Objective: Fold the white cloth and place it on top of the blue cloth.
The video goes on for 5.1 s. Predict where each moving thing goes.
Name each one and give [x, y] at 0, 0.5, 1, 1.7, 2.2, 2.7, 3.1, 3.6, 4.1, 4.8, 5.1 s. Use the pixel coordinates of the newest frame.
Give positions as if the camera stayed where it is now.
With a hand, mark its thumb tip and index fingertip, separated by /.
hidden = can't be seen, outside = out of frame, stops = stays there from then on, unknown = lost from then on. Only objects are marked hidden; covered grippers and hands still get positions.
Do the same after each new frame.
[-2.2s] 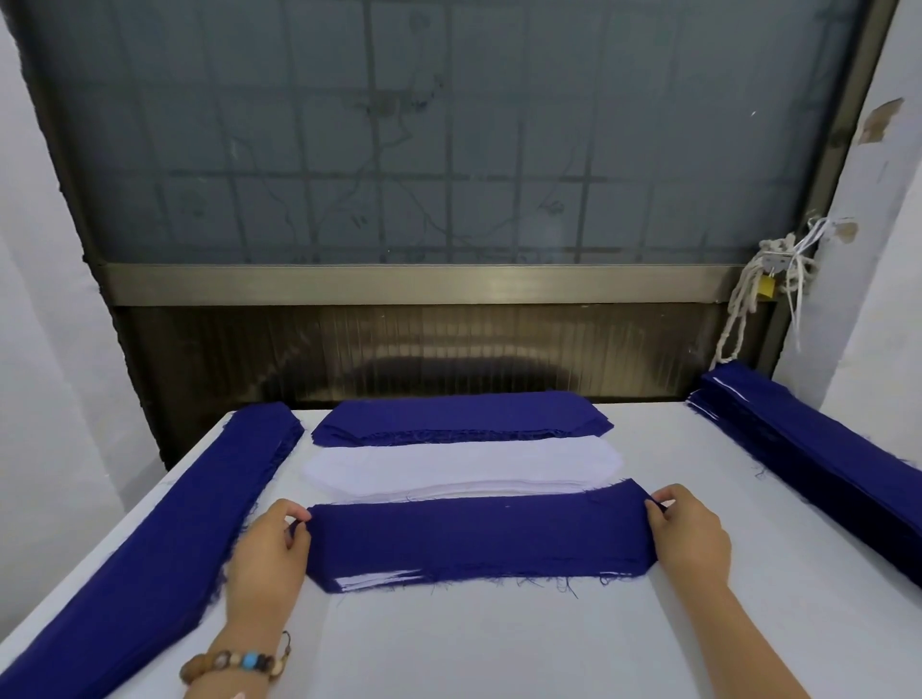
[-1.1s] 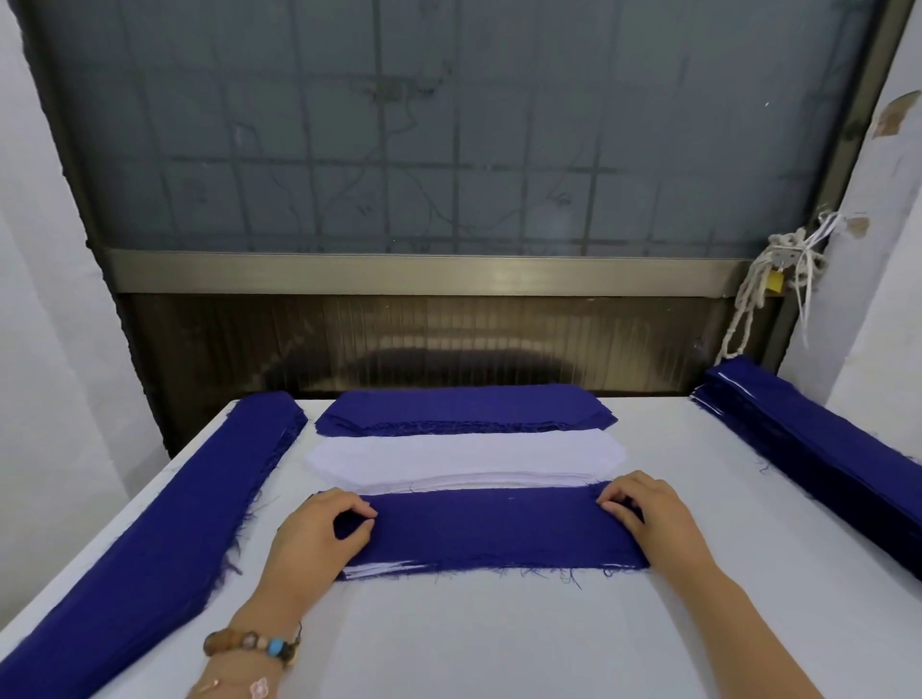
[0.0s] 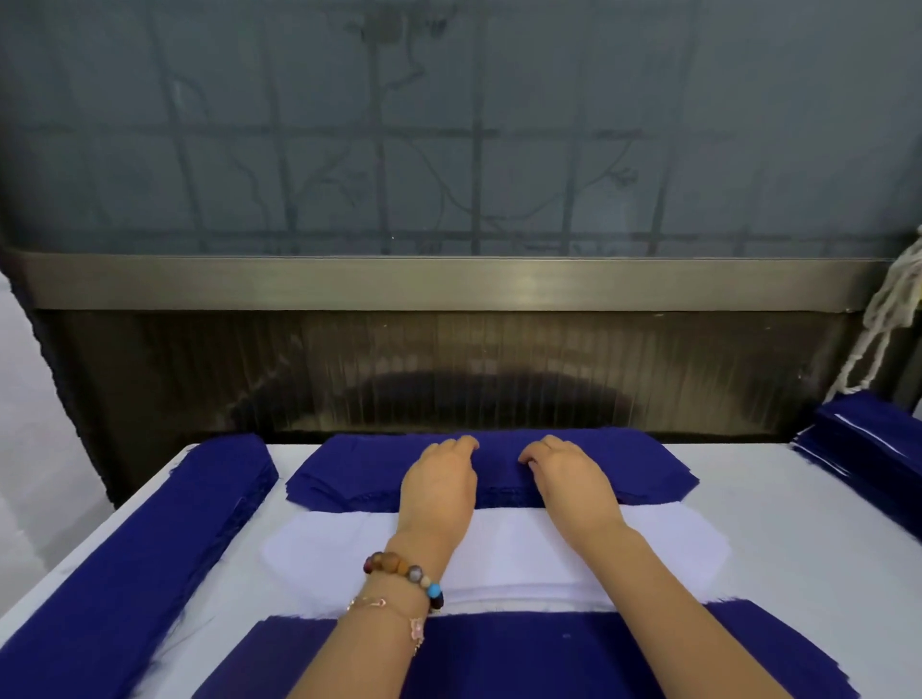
left hand: [459, 453]/[469, 425] [475, 431]/[467, 418] [478, 440]/[487, 414] [474, 426]/[468, 429] [454, 427]/[464, 416] [483, 437]/[483, 418] [491, 442]/[493, 432] [464, 439]/[457, 432] [365, 446]/[342, 434] [328, 444]/[315, 444] [309, 439]/[295, 434]
right hand: [538, 458]/[520, 443] [518, 433]/[521, 420] [521, 434]/[522, 432] [532, 432]/[537, 433] [539, 423]/[535, 427] [542, 419]/[536, 422] [542, 419]/[536, 422] [525, 442]/[534, 428] [631, 446]/[656, 447] [655, 446]/[659, 444] [693, 460]/[700, 449]

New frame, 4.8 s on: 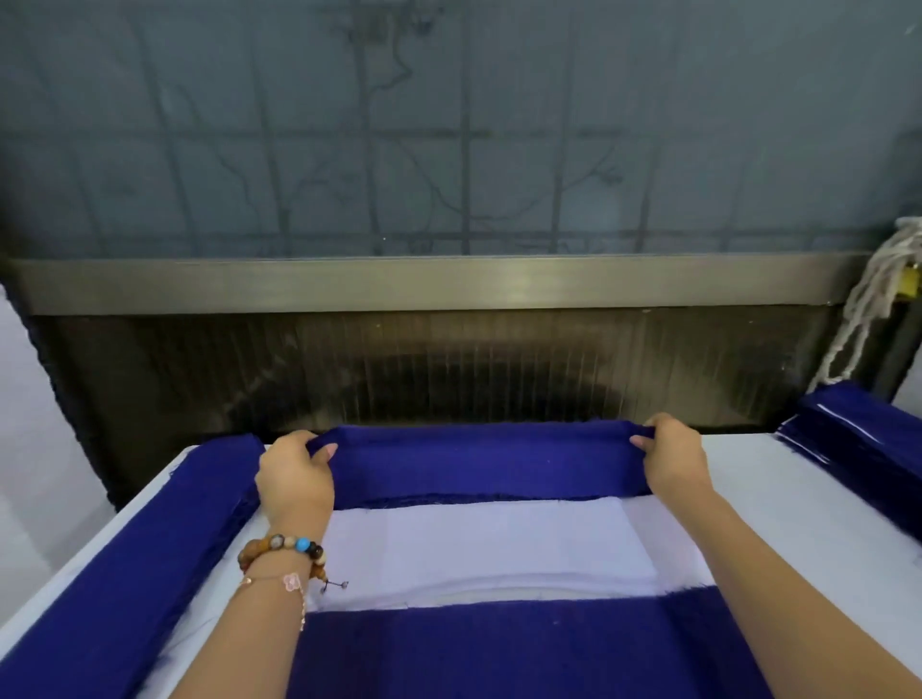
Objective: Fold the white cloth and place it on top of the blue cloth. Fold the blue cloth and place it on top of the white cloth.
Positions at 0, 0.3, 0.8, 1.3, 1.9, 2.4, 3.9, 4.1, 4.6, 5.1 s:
blue cloth piece: [478, 458] [479, 460] [503, 586] [508, 622] [508, 626] [508, 625] [513, 660] stops
white cloth piece: [480, 543] [480, 543] [480, 543] [480, 543] [480, 543] [480, 543] [480, 543] [480, 543] [491, 542] [499, 544]
left hand: [324, 442]/[312, 443] [305, 439]/[292, 434] [290, 606]/[256, 644] [263, 629]/[257, 594] [247, 645]/[256, 633] [243, 655]/[251, 646] [405, 520]/[420, 512] [458, 507]/[463, 504] [471, 513]/[465, 509] [471, 519]/[484, 492]
right hand: [644, 438]/[648, 436] [679, 451]/[687, 440] [744, 579]/[771, 609] [745, 608]/[768, 579] [776, 616]/[792, 577] [781, 623]/[782, 583] [598, 524]/[576, 509] [545, 503]/[534, 490] [532, 504]/[533, 494] [535, 510]/[530, 495]

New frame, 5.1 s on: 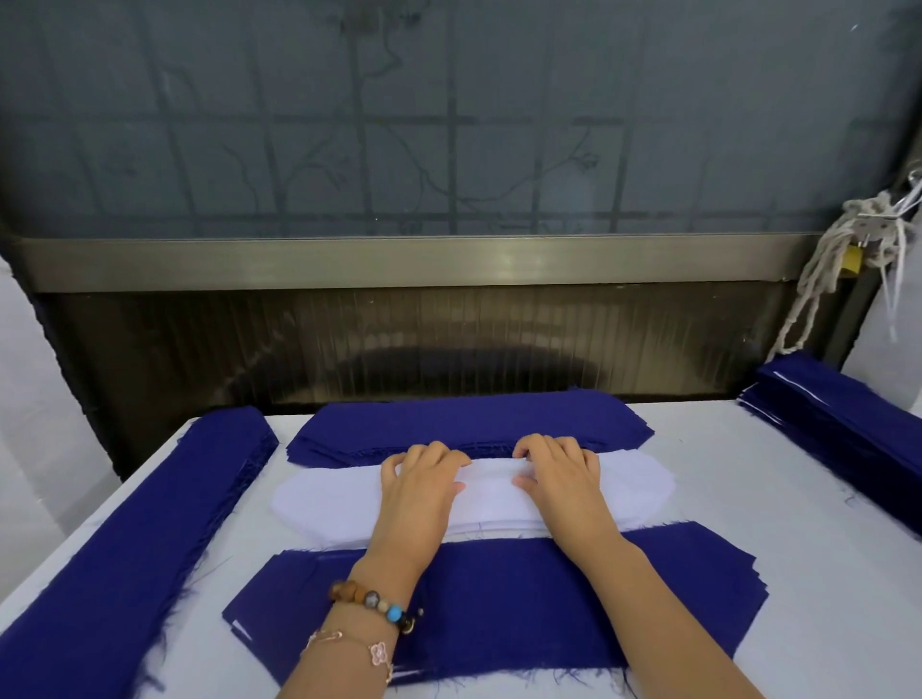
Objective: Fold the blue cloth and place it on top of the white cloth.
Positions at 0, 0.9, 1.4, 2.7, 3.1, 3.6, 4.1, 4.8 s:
white cloth piece: [484, 493] [472, 490] [477, 478] [500, 569] [498, 584] stops
left hand: [460, 473]/[471, 450] [312, 477]/[297, 478] [303, 436]/[293, 441] [275, 550]/[278, 555] [280, 562]/[277, 561] [274, 563]/[268, 556] [295, 538]/[304, 516] [464, 468]/[460, 445]
right hand: [517, 466]/[513, 452] [622, 456]/[644, 466] [643, 445]/[665, 434] [713, 520]/[720, 529] [706, 541]/[713, 554] [710, 541]/[718, 537] [685, 508]/[674, 507] [509, 469]/[510, 451]

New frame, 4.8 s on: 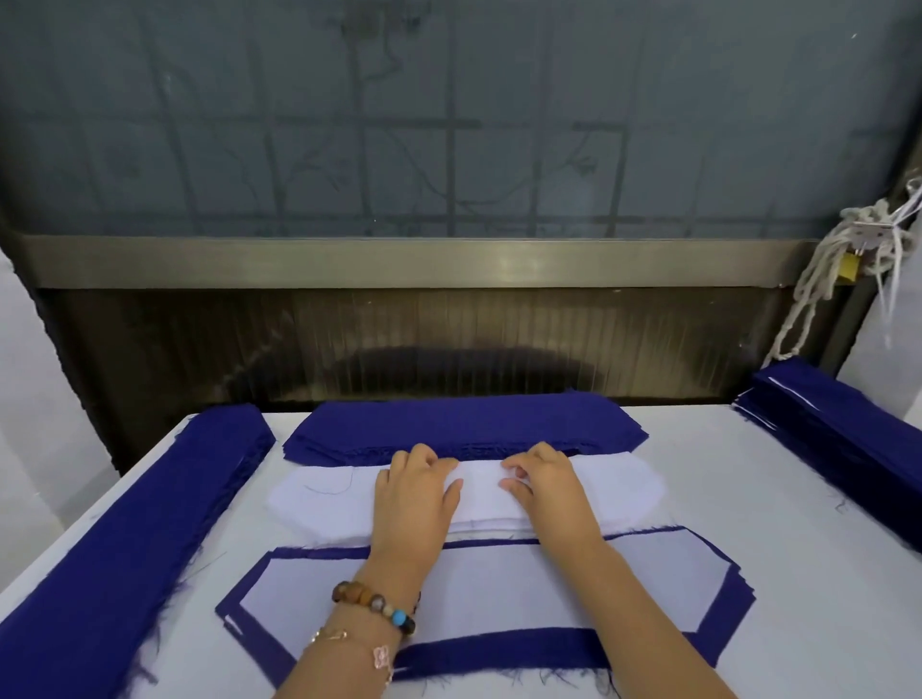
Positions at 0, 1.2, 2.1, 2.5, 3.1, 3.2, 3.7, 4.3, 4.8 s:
white cloth piece: [475, 493] [482, 495] [482, 488] [481, 490] [480, 487] [479, 488] [483, 486] [489, 559] [491, 585]
left hand: [457, 469]/[455, 447] [468, 480]/[476, 461] [475, 482]/[466, 470] [435, 478]/[433, 465] [347, 477]/[337, 474] [345, 476]/[335, 475] [305, 456]/[296, 451] [286, 532]/[286, 555] [286, 556]/[272, 541]
right hand: [502, 471]/[504, 453] [504, 482]/[496, 458] [505, 489]/[538, 468] [591, 472]/[596, 466] [629, 449]/[634, 452] [627, 454]/[640, 463] [640, 447]/[663, 434] [679, 526]/[694, 529] [684, 546]/[698, 534]

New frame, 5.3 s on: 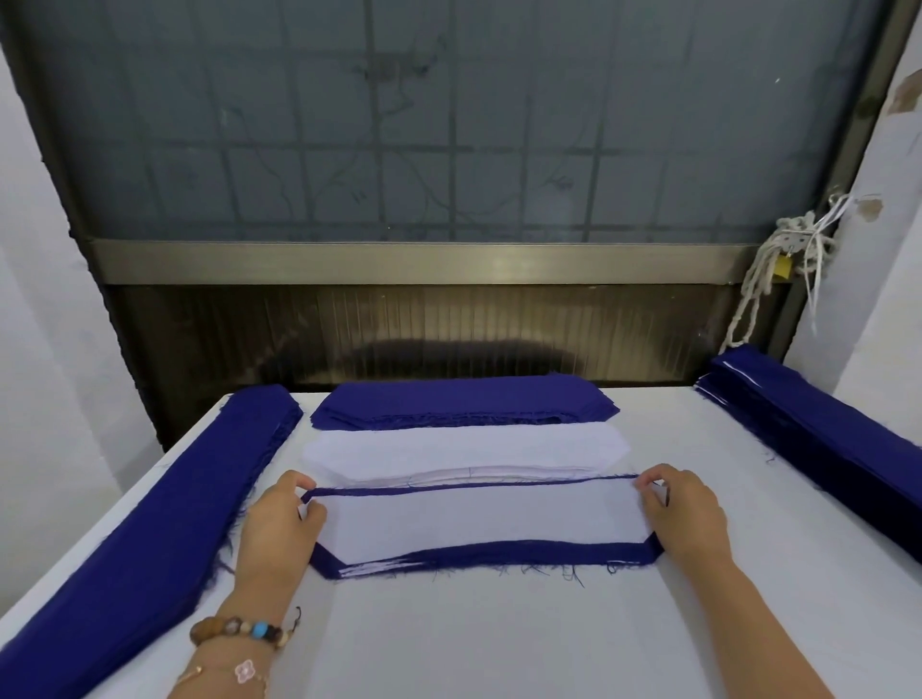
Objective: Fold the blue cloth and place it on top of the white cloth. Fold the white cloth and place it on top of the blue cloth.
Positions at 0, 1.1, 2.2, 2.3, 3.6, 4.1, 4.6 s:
left hand: [313, 501]/[310, 490] [323, 504]/[362, 519] [452, 385]/[447, 374] [453, 386]/[449, 375] [435, 384]/[435, 378] [365, 391]/[351, 382] [347, 370]/[346, 365]
right hand: [651, 491]/[638, 489] [639, 487]/[606, 503] [490, 384]/[493, 370] [492, 384]/[496, 374] [517, 384]/[509, 373] [585, 386]/[591, 381] [597, 364]/[602, 361]

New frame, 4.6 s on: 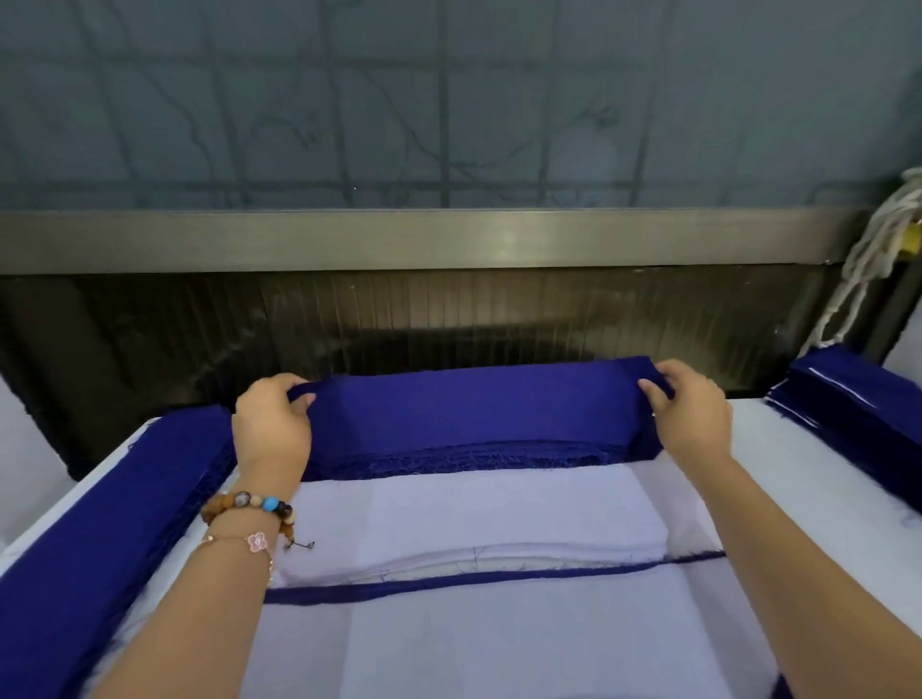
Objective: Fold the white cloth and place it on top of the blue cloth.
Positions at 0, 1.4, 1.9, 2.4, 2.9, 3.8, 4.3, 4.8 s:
blue cloth piece: [474, 406] [503, 620] [495, 625] stops
left hand: [300, 391]/[300, 383] [245, 603]/[234, 575] [206, 617]/[193, 599] [195, 625]/[204, 620] [237, 656]/[303, 651] [291, 546]/[339, 577] [433, 425]/[446, 411] [454, 406]/[449, 402]
right hand: [648, 377]/[654, 371] [794, 577]/[776, 575] [759, 581]/[759, 567] [767, 584]/[759, 583] [788, 625]/[705, 604] [680, 537]/[652, 549] [523, 436]/[494, 405] [481, 407]/[496, 399]

